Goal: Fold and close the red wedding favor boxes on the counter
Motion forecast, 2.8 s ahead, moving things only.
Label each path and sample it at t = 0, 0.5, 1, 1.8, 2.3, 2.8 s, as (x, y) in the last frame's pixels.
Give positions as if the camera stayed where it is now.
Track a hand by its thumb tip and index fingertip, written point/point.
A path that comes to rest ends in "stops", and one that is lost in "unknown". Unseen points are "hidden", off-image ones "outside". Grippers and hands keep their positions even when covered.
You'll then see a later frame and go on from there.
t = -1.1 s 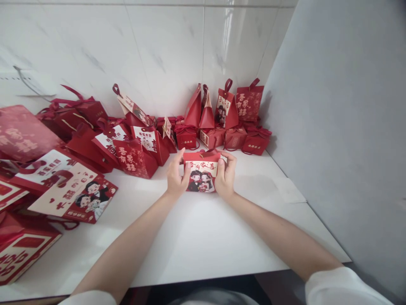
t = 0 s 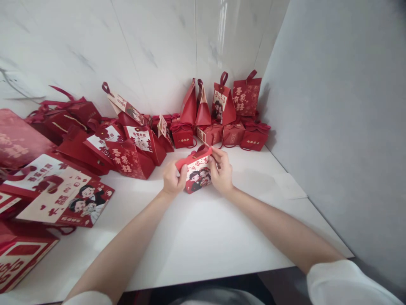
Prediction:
red favor box with cartoon couple: (197, 171) (202, 174) (201, 173) (194, 157) (193, 168) (200, 163)
left hand: (184, 167)/(185, 158) (188, 168)/(192, 166) (184, 166)/(189, 167) (180, 156)/(180, 158) (182, 161)/(185, 164) (173, 160)/(185, 164)
right hand: (212, 159)/(212, 148) (218, 145)/(215, 151) (217, 145)/(210, 155) (206, 158)/(209, 153) (211, 154)/(208, 155) (212, 158)/(211, 158)

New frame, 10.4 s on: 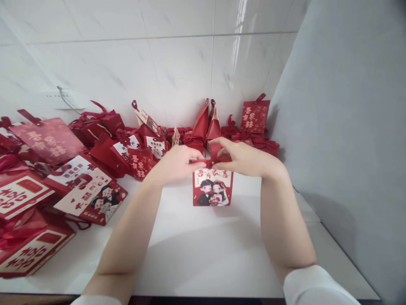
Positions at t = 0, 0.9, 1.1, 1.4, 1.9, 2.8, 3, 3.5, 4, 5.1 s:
red favor box with cartoon couple: (213, 185) (198, 169) (198, 165) (199, 166) (199, 166) (200, 169) (200, 169) stops
left hand: (206, 166)/(204, 169) (196, 166)/(197, 163) unknown
right hand: (216, 167)/(210, 149) (204, 158)/(203, 156) (213, 161)/(212, 158) (212, 165)/(210, 171) (213, 165)/(210, 172) stops

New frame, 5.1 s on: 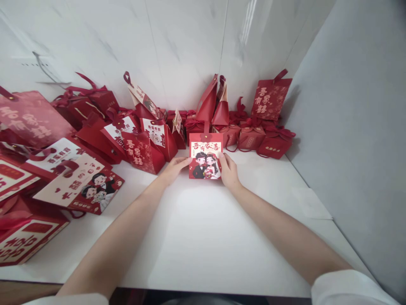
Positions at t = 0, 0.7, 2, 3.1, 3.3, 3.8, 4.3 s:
left hand: (192, 159)/(196, 161) (192, 158)/(196, 161) (182, 161)/(190, 159) (193, 160)/(189, 151) stops
right hand: (220, 153)/(216, 160) (220, 154)/(218, 163) (207, 164)/(205, 167) (205, 166)/(205, 162) (204, 165)/(206, 163) (206, 164)/(208, 160) (212, 160)/(208, 162)

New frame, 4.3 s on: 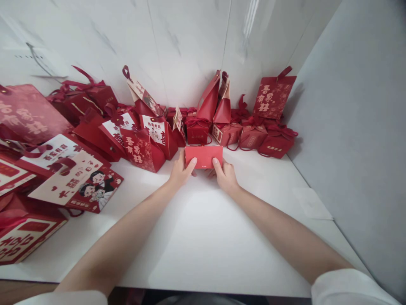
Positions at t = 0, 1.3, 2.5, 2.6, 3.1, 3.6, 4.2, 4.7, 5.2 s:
red favor box with cartoon couple: (204, 158) (201, 157) (202, 158) (202, 158) (204, 157) (203, 157) (196, 146) (202, 151) (205, 151)
left hand: (196, 158)/(192, 152) (197, 154)/(190, 153) (179, 147)/(189, 153) (180, 147)/(189, 153) (188, 154)/(191, 153) (188, 155)/(192, 154) (187, 151)/(192, 147) (193, 156)/(194, 149) (205, 166)/(193, 144)
right hand: (214, 159)/(209, 161) (202, 170)/(209, 148) (203, 169)/(202, 155) (203, 169)/(202, 156) (204, 169)/(208, 150) (203, 169)/(211, 149) (199, 176)/(207, 150) (215, 155)/(213, 147) (208, 162)/(214, 150)

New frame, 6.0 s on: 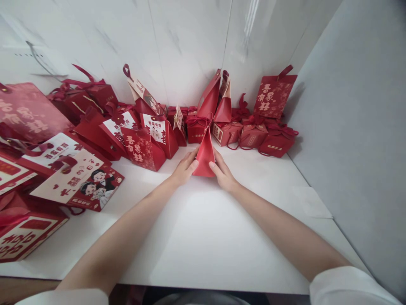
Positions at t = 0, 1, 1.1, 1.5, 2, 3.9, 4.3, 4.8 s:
left hand: (198, 160)/(201, 149) (206, 169)/(196, 142) (204, 165)/(193, 141) (204, 165)/(192, 141) (194, 157)/(198, 145) (185, 146)/(206, 158) (185, 147)/(206, 158) (186, 147)/(205, 155)
right hand: (209, 163)/(209, 146) (216, 156)/(216, 168) (214, 157)/(215, 169) (215, 161)/(215, 170) (218, 158)/(215, 156) (219, 157)/(209, 149) stops

